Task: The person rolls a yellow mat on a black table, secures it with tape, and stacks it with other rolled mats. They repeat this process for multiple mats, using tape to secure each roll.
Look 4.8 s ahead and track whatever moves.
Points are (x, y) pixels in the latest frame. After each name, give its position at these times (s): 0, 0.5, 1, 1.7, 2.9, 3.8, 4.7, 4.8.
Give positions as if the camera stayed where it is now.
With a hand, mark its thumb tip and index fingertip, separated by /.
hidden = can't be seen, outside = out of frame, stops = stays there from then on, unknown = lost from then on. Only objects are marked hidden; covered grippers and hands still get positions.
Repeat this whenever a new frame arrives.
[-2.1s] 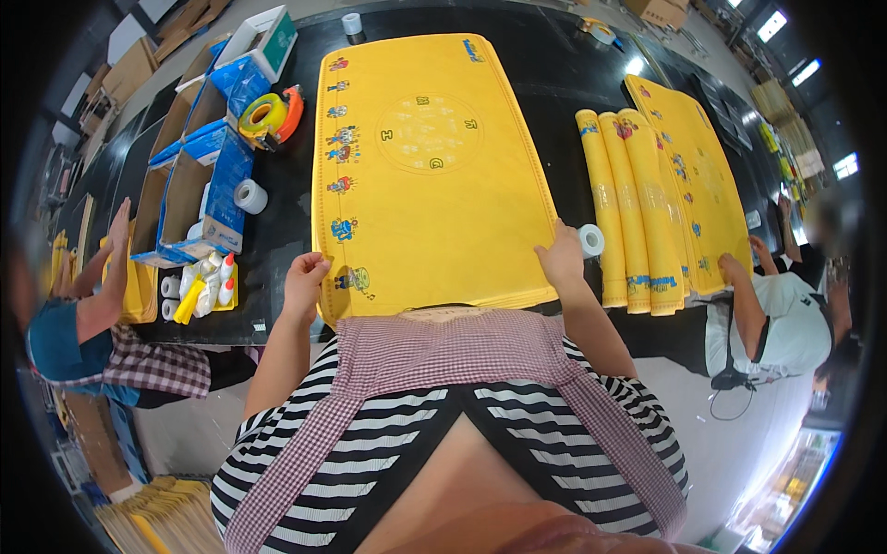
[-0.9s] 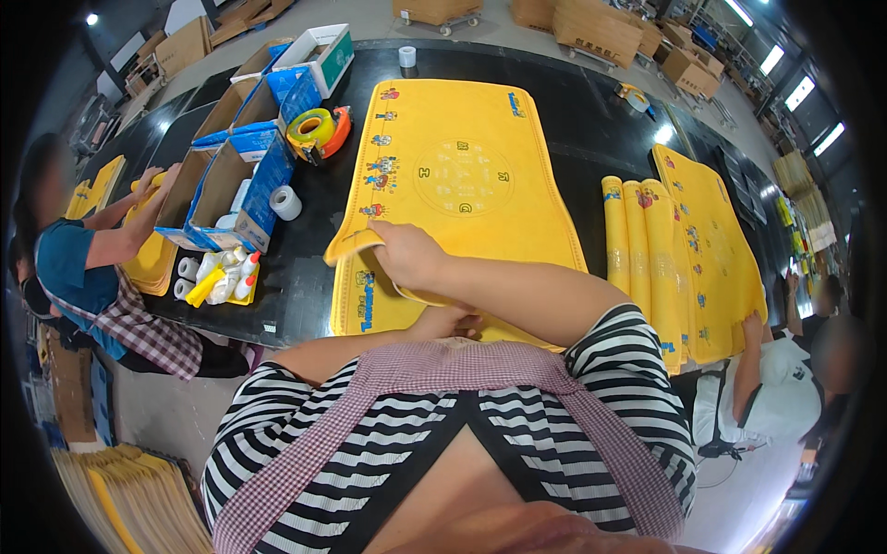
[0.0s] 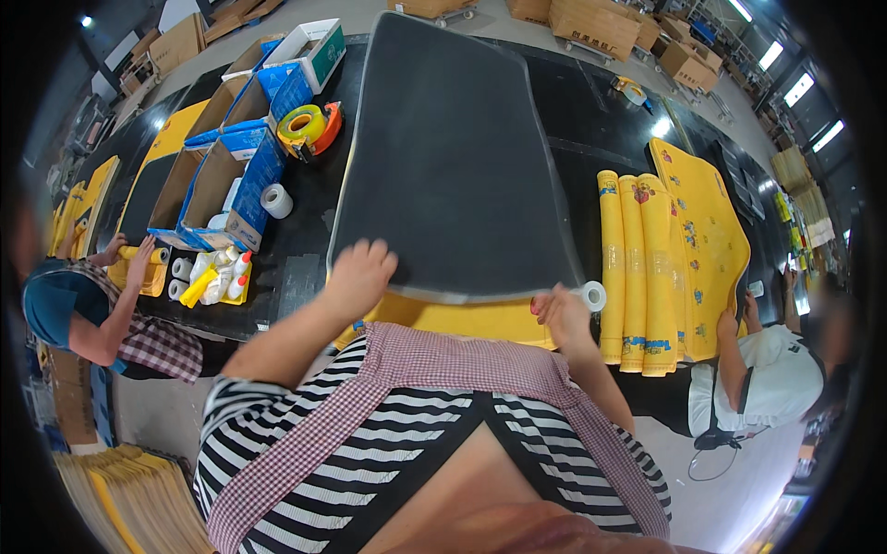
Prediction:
yellow mat with black backing: (455, 173) (445, 208) (446, 223) (444, 241) (455, 220) (465, 209) stops
left hand: (377, 273)/(383, 262) (356, 310)/(362, 305) (377, 245)/(375, 235) (411, 291)/(417, 270) (399, 292)/(386, 285) (410, 313)/(412, 308) (394, 316)/(405, 298) (392, 315)/(402, 296)
right hand: (562, 278)/(556, 276) (559, 304)/(551, 314) (520, 286)/(521, 262) (482, 299)/(484, 272) (465, 304)/(470, 297) (454, 321)/(449, 312) (475, 333)/(464, 311) (476, 333)/(464, 311)

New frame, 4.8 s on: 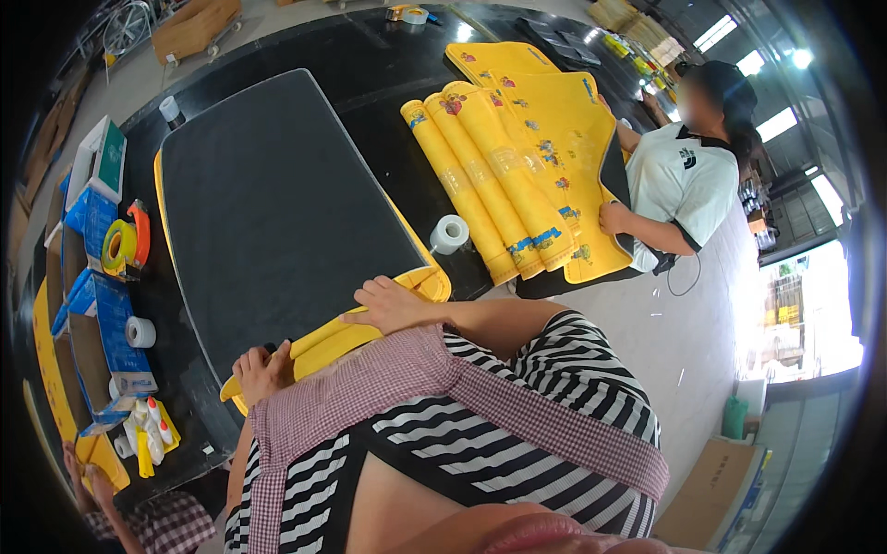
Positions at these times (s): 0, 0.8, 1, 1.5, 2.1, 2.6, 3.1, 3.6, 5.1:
yellow mat with black backing: (291, 229) (285, 227) (281, 231) (289, 275) (286, 272) (287, 276) (290, 274) (288, 274) (266, 228)
left hand: (291, 367)/(287, 344) (272, 353)/(257, 359) (273, 353)/(257, 362) (283, 347)/(262, 362) (273, 355)/(255, 365) (271, 355)/(255, 360) (269, 358)/(250, 367) (263, 361)/(246, 363) (241, 262)/(222, 241)
right hand: (369, 334)/(346, 321) (369, 297)/(373, 283) (371, 296)/(382, 279) (378, 293)/(396, 272) (384, 290)/(397, 275) (386, 291)/(397, 281) (414, 281)/(403, 283) (413, 271)/(414, 267) (343, 197)/(338, 174)

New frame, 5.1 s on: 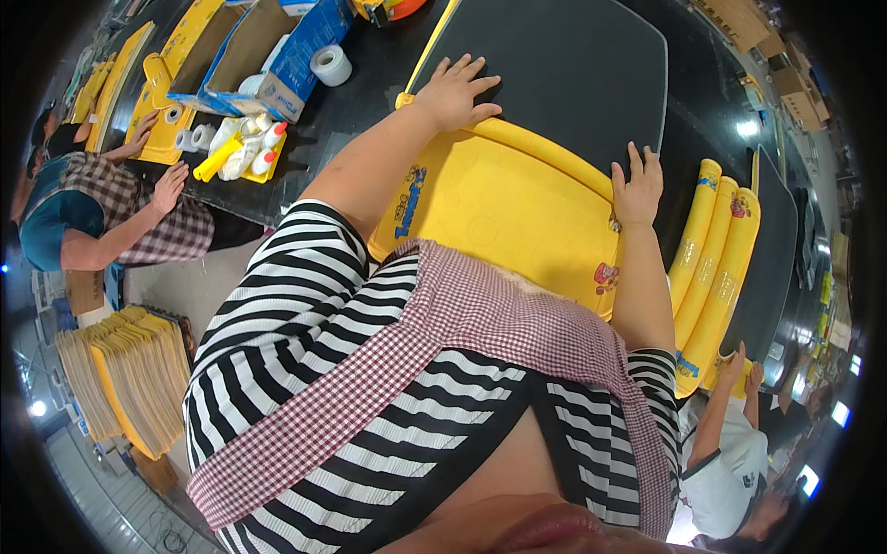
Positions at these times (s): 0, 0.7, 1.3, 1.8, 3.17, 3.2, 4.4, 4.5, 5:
yellow mat with black backing: (541, 111) (549, 93) (512, 173) (506, 153) (510, 141) (509, 142) (547, 82) (545, 87) (511, 178)
left hand: (493, 109)/(491, 76) (496, 121)/(504, 84) (452, 212)/(459, 188) (393, 185)/(386, 169) (448, 189)/(466, 158) (451, 194)/(467, 159) (518, 102)/(522, 73) (514, 110)/(519, 82) (435, 174)/(419, 149)
right hand: (618, 165)/(632, 146) (583, 166)/(605, 138) (575, 265)/(575, 239) (601, 274)/(617, 270) (595, 191)/(603, 179) (589, 200)/(597, 186) (558, 120)/(579, 100) (556, 130)/(577, 110) (599, 247)/(605, 228)

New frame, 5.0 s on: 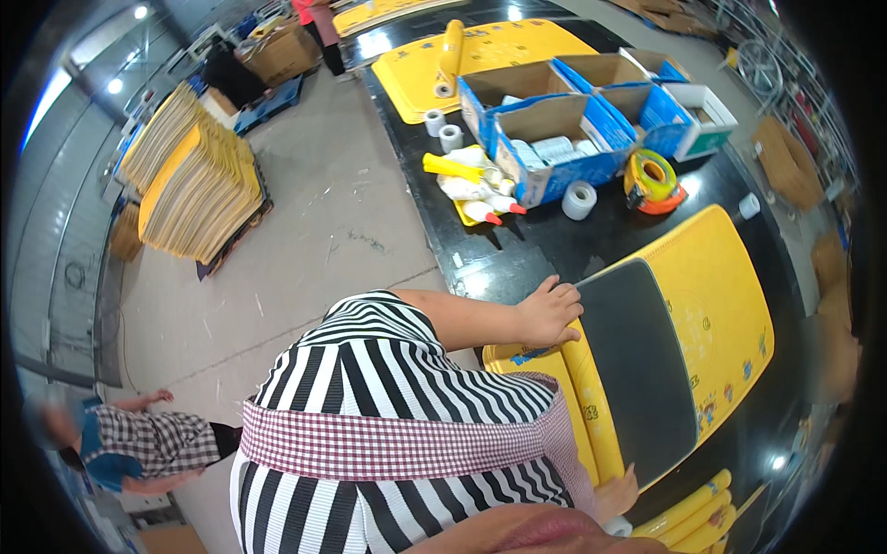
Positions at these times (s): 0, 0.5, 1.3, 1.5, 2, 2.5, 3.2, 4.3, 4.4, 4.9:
yellow mat with black backing: (613, 385) (611, 390) (610, 381) (624, 371) (642, 368) (659, 359) (656, 362) (609, 405) stops
left hand: (575, 342)/(579, 314) (568, 326)/(569, 301) (576, 409)/(604, 391) (606, 419)/(635, 392) (653, 385)/(660, 369) (644, 377)/(659, 347) (633, 352)/(659, 341) (584, 411)/(624, 398) stops
right hand: (618, 474)/(632, 464) (631, 487)/(638, 487) (638, 479)/(644, 474) (659, 457)/(671, 454) (635, 396)/(664, 387) (654, 385)/(680, 374) (661, 410)/(675, 391) (602, 426)/(635, 420) (619, 441)/(649, 434) (634, 529)/(645, 522)

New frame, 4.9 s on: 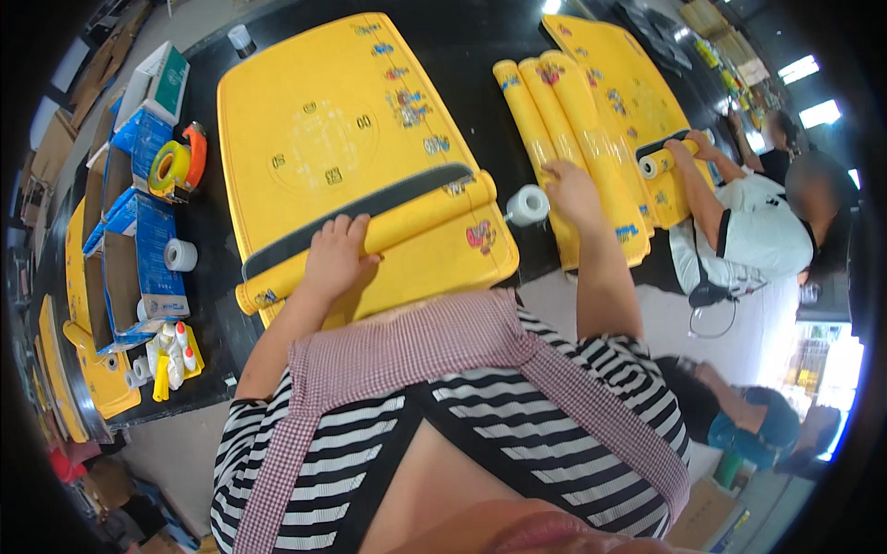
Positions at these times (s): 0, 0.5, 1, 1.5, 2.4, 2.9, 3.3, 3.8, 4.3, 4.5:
roll of clear wrapping tape: (527, 206) (532, 217) (385, 223) (413, 168) (411, 162) (382, 183) (384, 186) (373, 181) stops
left hand: (374, 259)/(364, 217) (376, 259)/(366, 218) (374, 258)/(362, 224) (399, 240)/(387, 207) (392, 240)/(379, 211) (382, 254)/(370, 218) (380, 256)/(369, 217) (373, 252)/(362, 212) (381, 249)/(366, 211) (376, 231)/(345, 187)
right hand: (549, 184)/(543, 170) (543, 207)/(540, 196) (376, 196)/(365, 203) (417, 155)/(402, 146) (420, 143)/(406, 141) (390, 170)/(380, 169) (384, 166)/(373, 170) (377, 158)/(363, 162) (380, 160)/(369, 166) (375, 167)/(365, 172)

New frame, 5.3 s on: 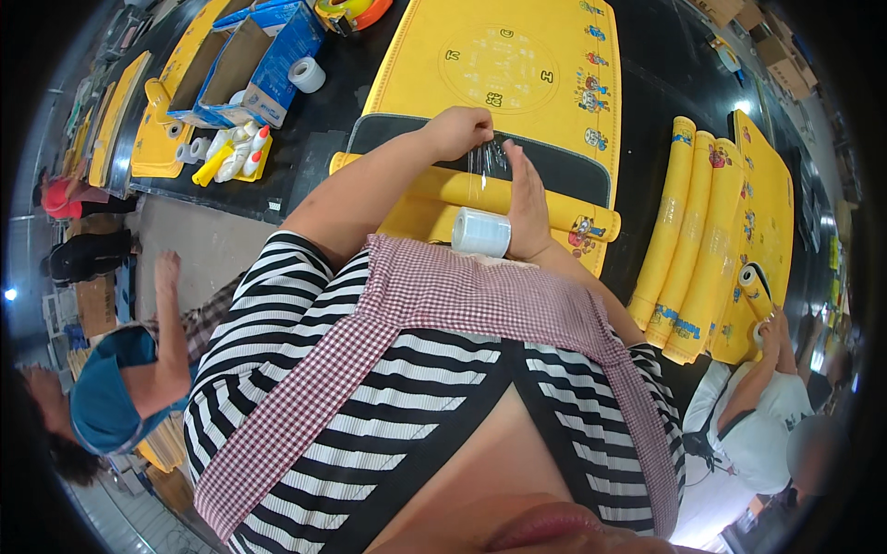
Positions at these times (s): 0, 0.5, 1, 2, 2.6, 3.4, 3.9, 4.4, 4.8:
yellow mat with black backing: (478, 187) (479, 191) (477, 180) (493, 105) (498, 158) (506, 127) (499, 162) (494, 141) (495, 106)
roll of clear wrapping tape: (481, 233) (477, 229) (476, 197) (510, 76) (502, 195) (518, 112) (490, 189) (503, 114) (502, 132)
left hand: (489, 139)/(486, 135) (489, 161)/(495, 157) (442, 178)/(459, 151) (480, 117)/(482, 82) (478, 172)/(485, 140) (489, 142)/(492, 108) (474, 166)/(480, 143) (472, 166)/(478, 133) (484, 120)/(487, 87)
right hand: (480, 206)/(516, 148) (480, 215)/(506, 156) (488, 188)/(505, 135) (503, 79)/(507, 78) (491, 188)/(496, 155) (505, 122)/(508, 104) (485, 184)/(485, 163) (496, 116)/(494, 103) (492, 126)/(496, 112)

